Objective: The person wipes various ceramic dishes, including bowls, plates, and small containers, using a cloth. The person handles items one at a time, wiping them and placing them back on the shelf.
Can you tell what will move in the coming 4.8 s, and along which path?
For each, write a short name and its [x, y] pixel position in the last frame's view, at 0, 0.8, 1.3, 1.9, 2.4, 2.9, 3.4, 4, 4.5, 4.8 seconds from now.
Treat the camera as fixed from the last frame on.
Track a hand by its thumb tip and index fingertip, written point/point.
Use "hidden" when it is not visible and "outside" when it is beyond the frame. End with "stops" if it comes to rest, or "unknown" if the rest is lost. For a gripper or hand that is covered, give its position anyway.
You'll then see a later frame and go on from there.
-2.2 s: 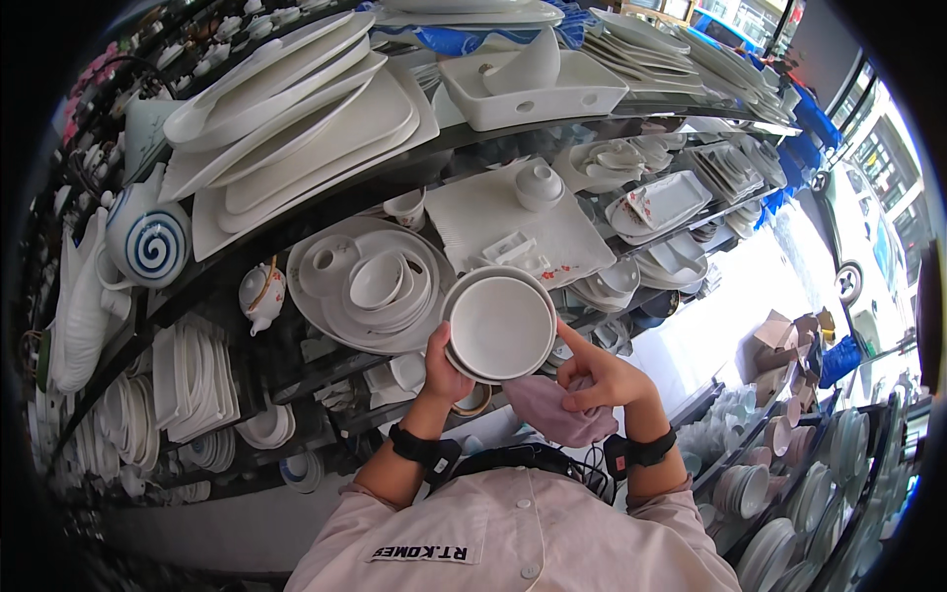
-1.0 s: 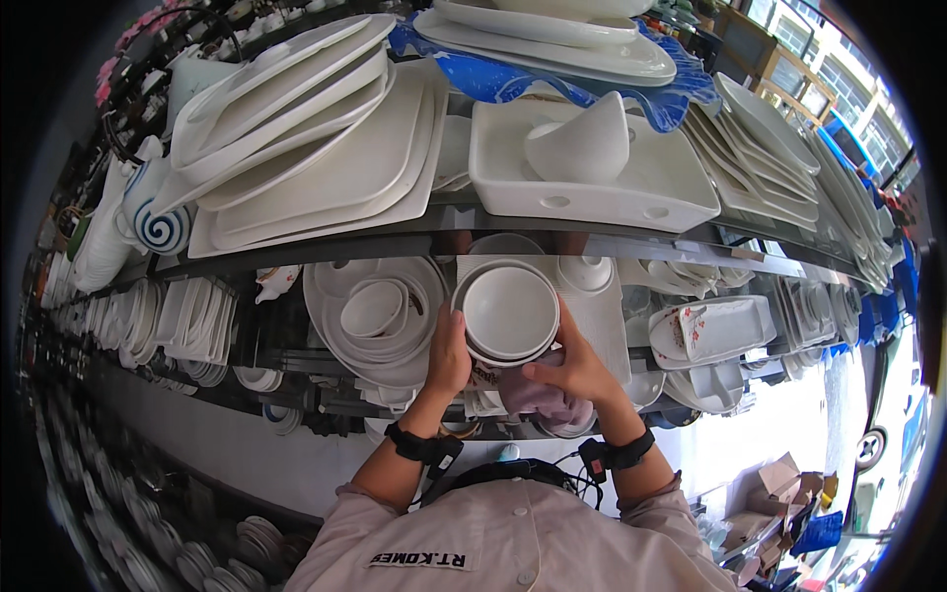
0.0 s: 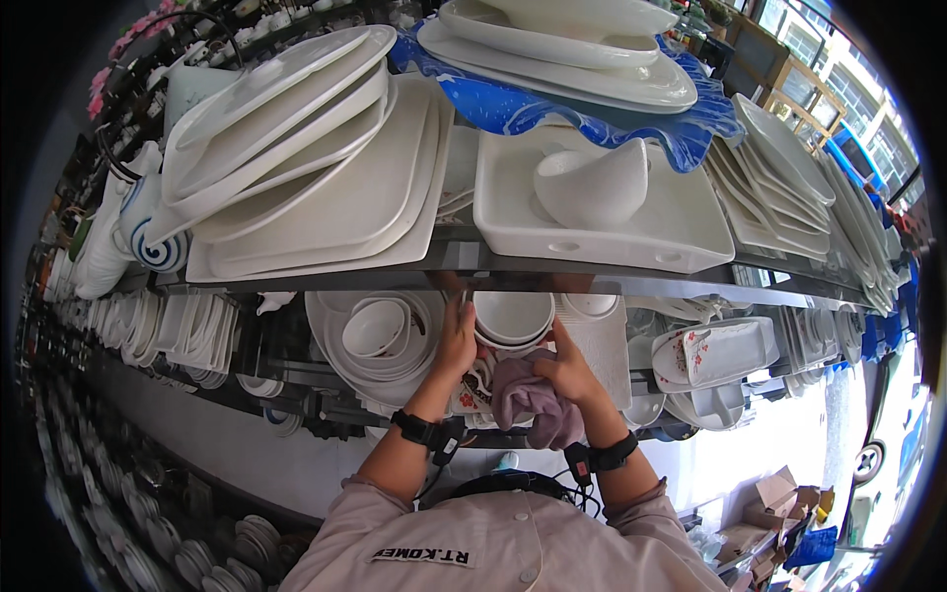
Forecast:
mauve cloth: [534, 398] [533, 395] [533, 406] [546, 424] [567, 436] [576, 423] [581, 422] [583, 429] [557, 427] [554, 423]
white ceramic chopstick rest: hidden hidden hidden hidden hidden hidden hidden [544, 359] [556, 342] [544, 347]
white ceramic chopstick rest: hidden hidden hidden hidden hidden hidden hidden [530, 361] [546, 345] [526, 348]
left hand: [468, 299]/[471, 292] [473, 291]/[480, 299] [469, 307]/[462, 304] [507, 369]/[507, 354] [535, 390]/[547, 361] [531, 383]/[551, 348] [532, 383]/[553, 356] [544, 391]/[557, 359] [557, 360]/[552, 325] [519, 331]/[543, 327]
right hand: [536, 364]/[540, 317] [534, 358]/[546, 307] [546, 381]/[551, 348] [567, 405]/[568, 403] [584, 418]/[583, 414] [590, 406]/[588, 401] [596, 404]/[594, 400] [597, 406]/[594, 398] [562, 396]/[561, 361] [553, 391]/[556, 362]

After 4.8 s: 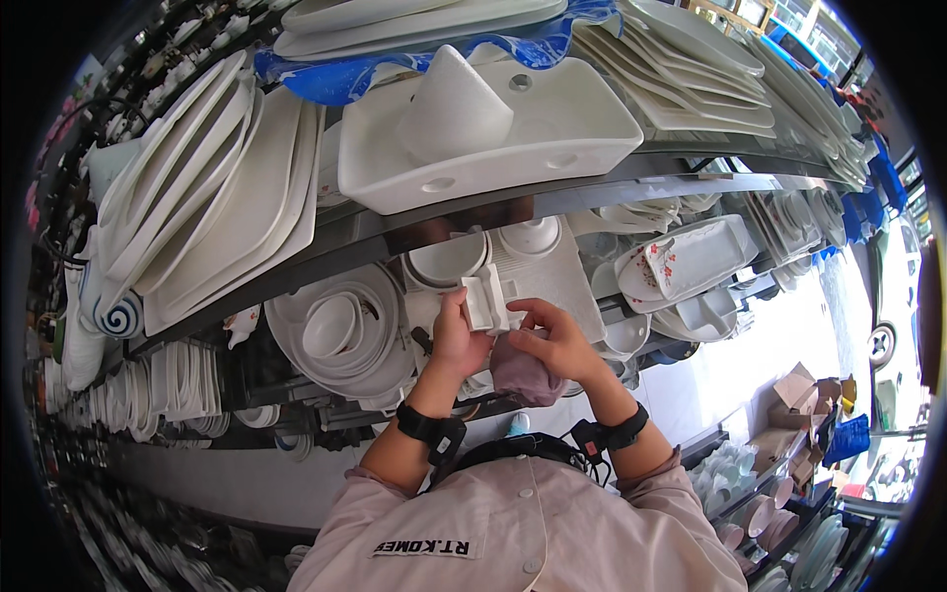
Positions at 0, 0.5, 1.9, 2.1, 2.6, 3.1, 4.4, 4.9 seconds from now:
mauve cloth: [524, 371] [572, 331] [411, 503] [427, 507] [427, 516] [430, 500] [430, 518] [411, 530]
white ceramic chopstick rest: [494, 297] [483, 300] [377, 537] [384, 546] [388, 561] [376, 541] [380, 576] [367, 575]
white ceramic chopstick rest: [476, 303] [466, 307] [392, 484] [398, 499] [392, 505] [363, 495] [391, 518] [361, 505]
left hand: [463, 289]/[488, 279] [495, 319]/[487, 281] [411, 501]/[414, 467] [414, 517]/[416, 477] [407, 525]/[416, 486] [394, 504]/[377, 494] [414, 530]/[402, 520] [392, 517]/[373, 501]
right hand: [512, 339]/[509, 309] [606, 297]/[592, 275] [409, 496]/[406, 469] [422, 487]/[426, 460] [433, 503]/[443, 477] [433, 494]/[454, 470] [411, 512]/[423, 483] [397, 533]/[406, 491]

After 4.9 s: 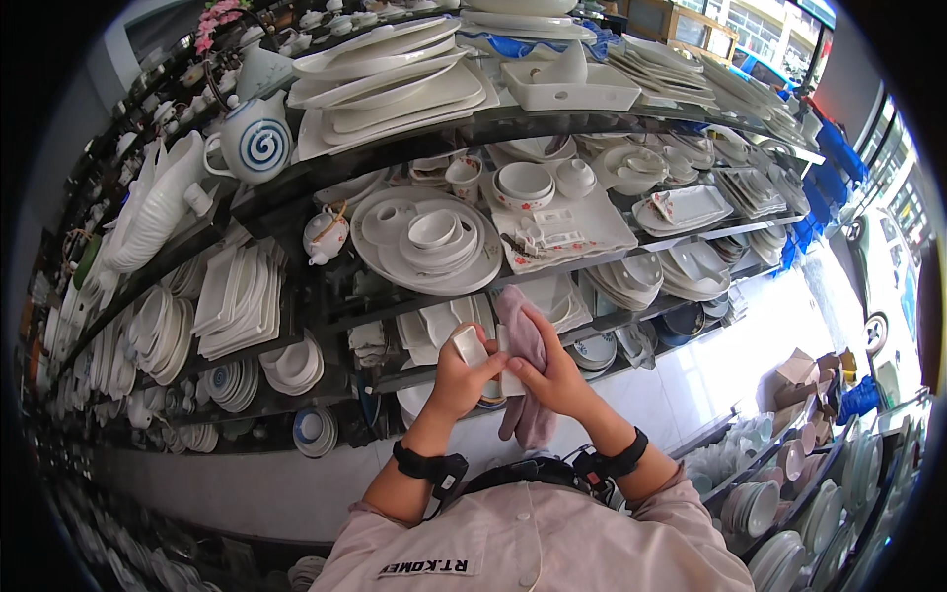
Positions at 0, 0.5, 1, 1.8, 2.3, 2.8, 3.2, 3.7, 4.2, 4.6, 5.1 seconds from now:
mauve cloth: [525, 360] [553, 366] [586, 296] [571, 242] [565, 245] [564, 248] [565, 247] [572, 226] [562, 228] [531, 285] [533, 318]
white ceramic chopstick rest: [509, 360] [520, 312] [559, 244] [552, 188] [540, 187] [537, 190] stops
white ceramic chopstick rest: [471, 346] [475, 317] [519, 262] [511, 230] [502, 229] [513, 232] [512, 233] [546, 233] [536, 250] [506, 263] [505, 290]
left hand: [503, 354]/[485, 339] [506, 315]/[488, 308] [545, 259]/[532, 258] [531, 225]/[520, 226] [524, 224]/[512, 225] [533, 228]/[523, 228] [532, 228]/[522, 227] [533, 219]/[542, 220] [525, 232]/[545, 231] [484, 257]/[515, 262] [512, 309]/[532, 296]
right hand: [512, 364]/[524, 310] [533, 353]/[540, 337] [572, 276]/[571, 268] [559, 205]/[558, 207] [544, 197]/[543, 206] [540, 197]/[542, 210] [542, 198]/[544, 210] [581, 194]/[566, 194] [562, 257]/[563, 203] [537, 318]/[520, 275] [526, 325]/[533, 287]

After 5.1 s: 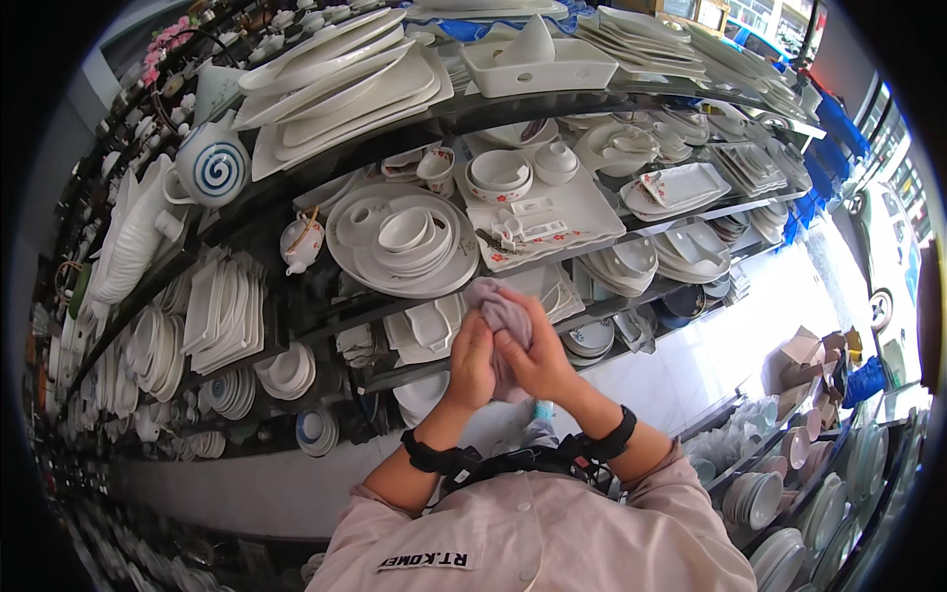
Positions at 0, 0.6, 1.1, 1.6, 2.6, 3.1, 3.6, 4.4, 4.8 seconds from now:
mauve cloth: [503, 329] [509, 395] [517, 385] [536, 352] [556, 290] [589, 268] [555, 212] [529, 224] [531, 213]
white ceramic chopstick rest: [476, 298] [472, 344] [504, 341] [502, 360] [540, 306] [555, 264] [538, 188] hidden hidden
left hand: [479, 321]/[503, 303] [450, 336]/[471, 330] [497, 358]/[490, 319] [509, 358]/[507, 371] [529, 292]/[543, 330] [559, 253]/[545, 278] [517, 214]/[512, 221] [492, 236]/[488, 242] [493, 231]/[490, 238]
right hand: [495, 337]/[501, 294] [487, 379]/[486, 353] [525, 344]/[515, 315] [520, 358]/[517, 318] [559, 274]/[564, 245] [581, 252]/[571, 229] [552, 191]/[558, 173] [506, 191]/[503, 168] [513, 187]/[512, 162]

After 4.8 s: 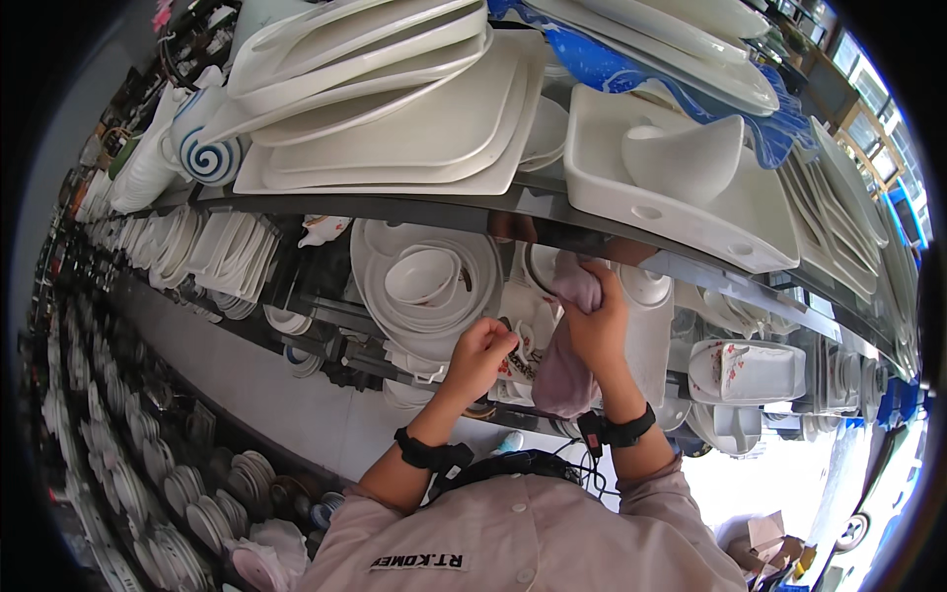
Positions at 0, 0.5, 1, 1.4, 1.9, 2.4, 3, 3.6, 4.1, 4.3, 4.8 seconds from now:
mauve cloth: [567, 345] [630, 379] [652, 404] [652, 409] [638, 405] [559, 382] [435, 439] [429, 472] [424, 483] [424, 483] [439, 493]
long white ceramic chopstick rest: [579, 355] [579, 355] [579, 355] [587, 347] [583, 347] [530, 402] [443, 401] [412, 463] [404, 488] [404, 489] [416, 496]
left hand: [515, 335]/[508, 339] [573, 360]/[571, 349] [579, 370]/[580, 349] [582, 359]/[580, 342] [582, 328]/[591, 333] [543, 357]/[569, 352] [430, 382]/[463, 388] [416, 437]/[450, 414] [419, 460]/[448, 448] [415, 459]/[446, 452] [426, 461]/[463, 449]
right hand: [567, 297]/[585, 266] [654, 383]/[669, 339] [666, 410]/[683, 370] [663, 412]/[682, 374] [647, 401]/[672, 369] [547, 400]/[577, 357] [437, 467]/[429, 428] [432, 481]/[430, 458] [425, 481]/[426, 466] [424, 482]/[426, 473] [442, 497]/[446, 486]

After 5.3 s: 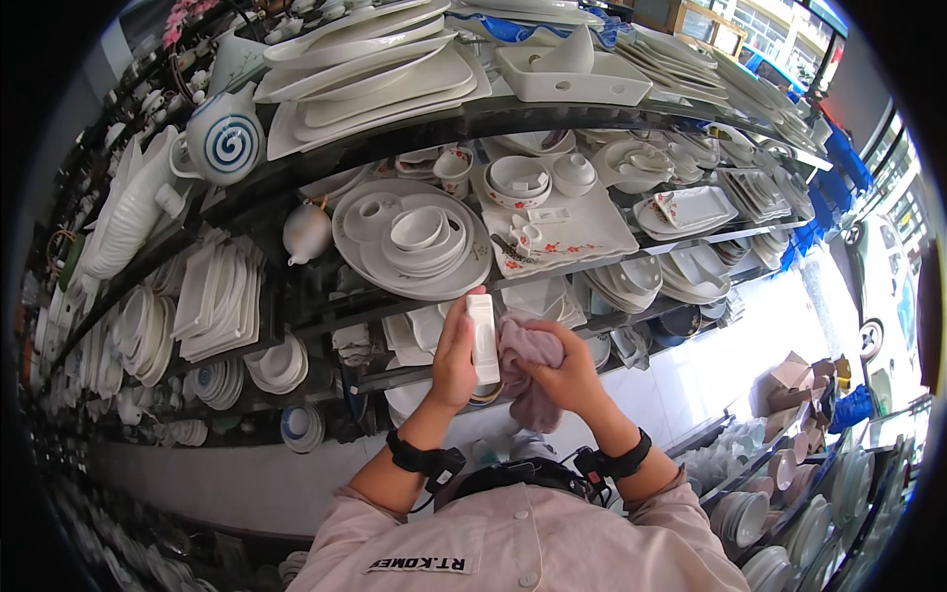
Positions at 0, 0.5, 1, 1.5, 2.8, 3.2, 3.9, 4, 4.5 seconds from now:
mauve cloth: [528, 367] [524, 394] [558, 343] [577, 252] [576, 232] [587, 250] [587, 254] [584, 244] [553, 259]
long white ceramic chopstick rest: [482, 339] [486, 323] [529, 273] [555, 198] [527, 174] stops
small white ceramic chopstick rest: [549, 216] [549, 216] [549, 216] [549, 216] [549, 216] [549, 216] [555, 217] [561, 210] [520, 230]
left hand: [458, 312]/[475, 287] [466, 310]/[475, 283] [521, 271]/[509, 249] [532, 225]/[526, 220] [501, 235]/[504, 244] [528, 230]/[529, 241] [528, 236]/[529, 245] [539, 237]/[538, 242] [525, 237]/[522, 231]
right hand: [522, 361]/[527, 338] [501, 379]/[502, 360] [553, 314]/[547, 307] [574, 231]/[574, 224] [553, 194]/[560, 181] [565, 240]/[562, 211] [569, 235]/[568, 218] [573, 228]/[573, 212] [553, 268]/[549, 231]

